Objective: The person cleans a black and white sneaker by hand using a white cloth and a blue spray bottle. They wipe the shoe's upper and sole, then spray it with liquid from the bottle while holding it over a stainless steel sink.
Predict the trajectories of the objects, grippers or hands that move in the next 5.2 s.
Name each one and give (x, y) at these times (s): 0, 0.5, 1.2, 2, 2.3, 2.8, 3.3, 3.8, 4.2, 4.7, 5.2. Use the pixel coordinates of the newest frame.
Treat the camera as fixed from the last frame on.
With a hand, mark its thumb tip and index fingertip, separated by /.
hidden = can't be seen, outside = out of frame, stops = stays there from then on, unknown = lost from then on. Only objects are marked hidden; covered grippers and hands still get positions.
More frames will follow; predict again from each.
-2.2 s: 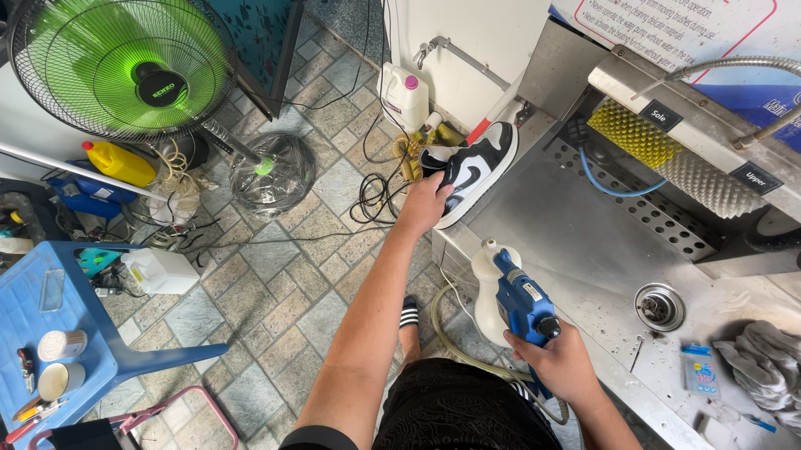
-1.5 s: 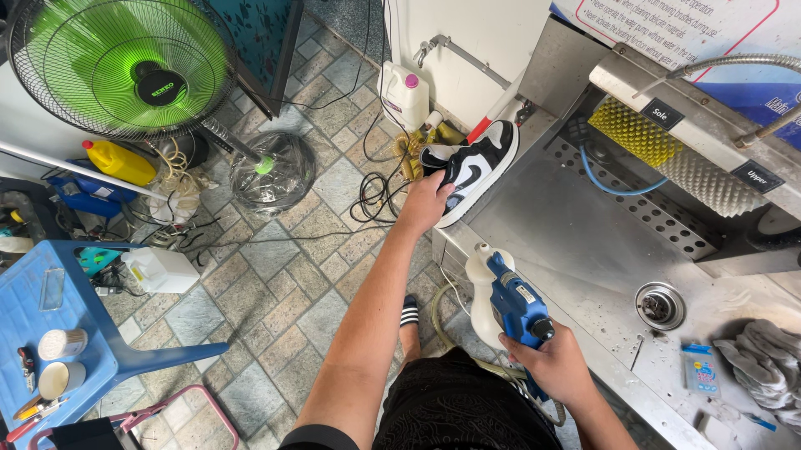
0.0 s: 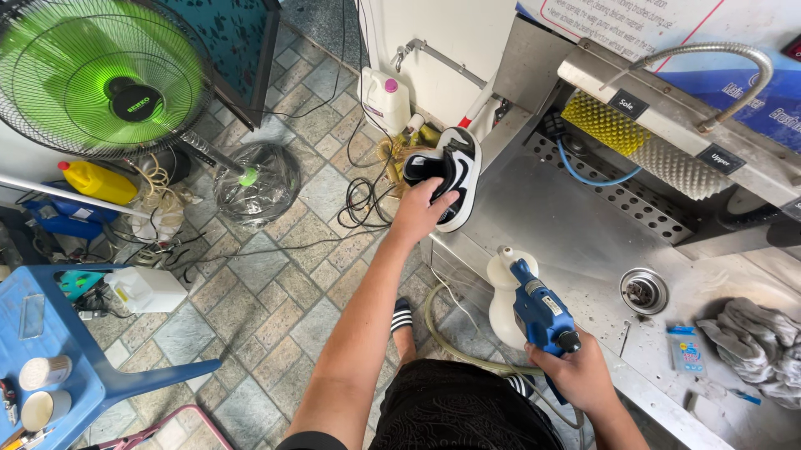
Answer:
blue spray gun with white bottle: (533, 306) (528, 299) (516, 298) (508, 301) (513, 298) (507, 301) (513, 298) (512, 297) (544, 305) (546, 296) (537, 293)
left hand: (456, 195)/(447, 185) (453, 191)/(451, 183) (454, 191)/(451, 182) (453, 190)/(451, 181) (453, 188)/(451, 180) (453, 190)/(452, 181) (452, 189)/(448, 180) (455, 194)/(449, 179) (472, 201)/(467, 170) (469, 191)/(462, 161) (469, 192)/(463, 162)
right hand: (531, 350)/(535, 340) (526, 342)/(530, 330) (517, 341)/(523, 328) (510, 344)/(514, 329) (511, 340)/(516, 327) (505, 343)/(512, 332) (510, 340)/(515, 331) (511, 340)/(516, 329) (534, 346)/(541, 337) (538, 339)/(544, 329) (530, 336)/(537, 325)

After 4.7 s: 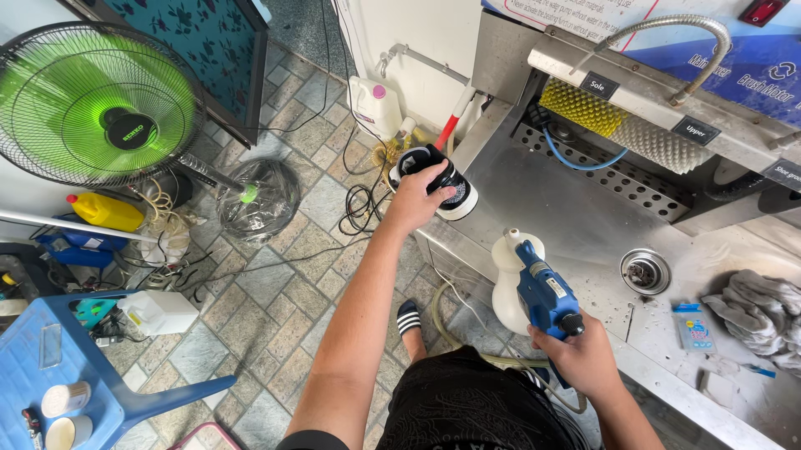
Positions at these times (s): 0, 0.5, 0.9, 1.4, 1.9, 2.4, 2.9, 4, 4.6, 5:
blue spray gun with white bottle: (537, 289) (527, 287) (522, 289) (523, 288) (516, 292) (527, 285) (525, 286) (515, 289) stops
right hand: (532, 332)/(538, 322) (524, 330)/(530, 318) (519, 332)/(524, 318) (521, 333)/(526, 325) (514, 335)/(519, 324) (522, 329)/(527, 320) (519, 329)/(525, 319) (513, 332)/(517, 320) stops

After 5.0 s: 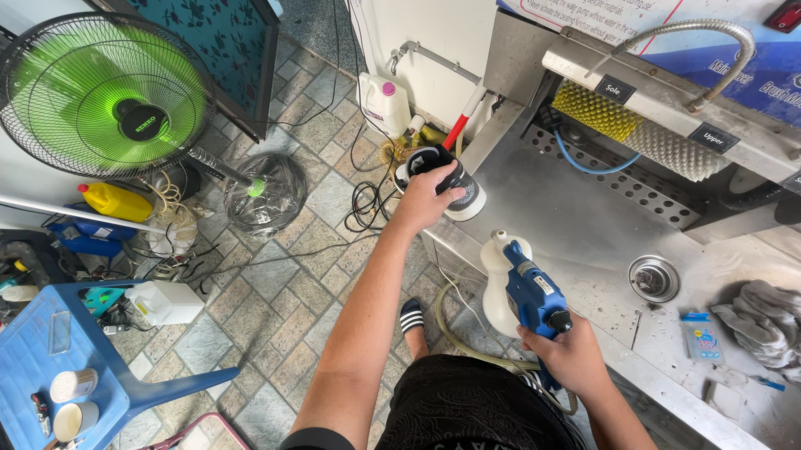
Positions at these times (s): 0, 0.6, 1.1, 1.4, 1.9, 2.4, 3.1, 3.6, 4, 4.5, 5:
black and white sneaker: (442, 180) (441, 180) (439, 186) (427, 194) stops
blue spray gun with white bottle: (527, 289) (521, 291) (542, 293) (564, 300) (556, 304) (555, 293) (550, 289) (546, 290) (539, 291) (544, 290) (534, 293)
left hand: (463, 192)/(455, 162) (464, 192)/(454, 162) (472, 207)/(462, 187) (490, 228)/(475, 214) (458, 219)/(456, 211) (463, 195)/(452, 182) (473, 196)/(456, 189) stops
right hand: (521, 331)/(526, 321) (517, 333)/(520, 325) (535, 337)/(541, 330) (557, 341)/(561, 328) (551, 344)/(559, 328) (548, 333)/(554, 333) (543, 330)/(551, 331) (538, 331)/(544, 331) (531, 333)/(539, 330) (536, 331)/(542, 332) (527, 333)/(534, 332)

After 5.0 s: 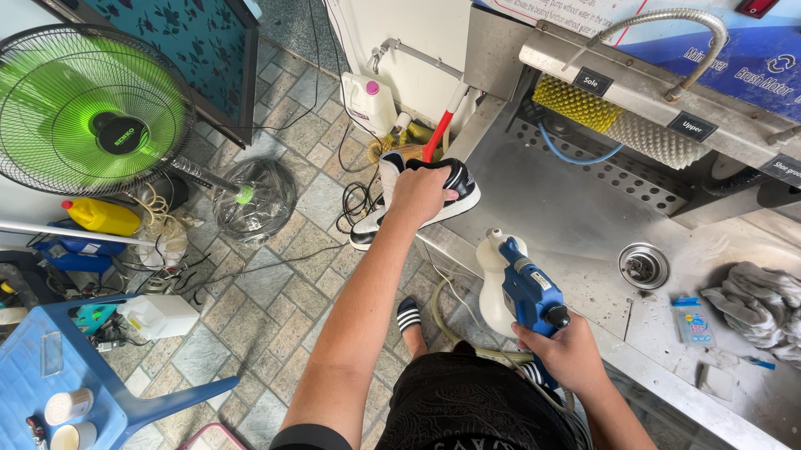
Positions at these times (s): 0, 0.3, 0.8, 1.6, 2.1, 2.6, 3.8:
black and white sneaker: (416, 198) (416, 198) (416, 199) (416, 199) (416, 201) (420, 220) (430, 193)
blue spray gun with white bottle: (522, 288) (526, 287) (518, 290) (514, 290) (535, 282) (561, 294) (540, 282)
left hand: (458, 194)/(442, 188) (459, 194)/(442, 187) (459, 194)/(441, 188) (459, 193)/(443, 185) (460, 197)/(444, 188) (463, 225)/(473, 201) (442, 193)/(421, 167)
right hand: (516, 328)/(524, 327) (519, 328)/(527, 327) (512, 330)/(519, 328) (509, 332)/(516, 328) (529, 322)/(536, 318) (548, 331)/(551, 323) (532, 321)/(540, 321)

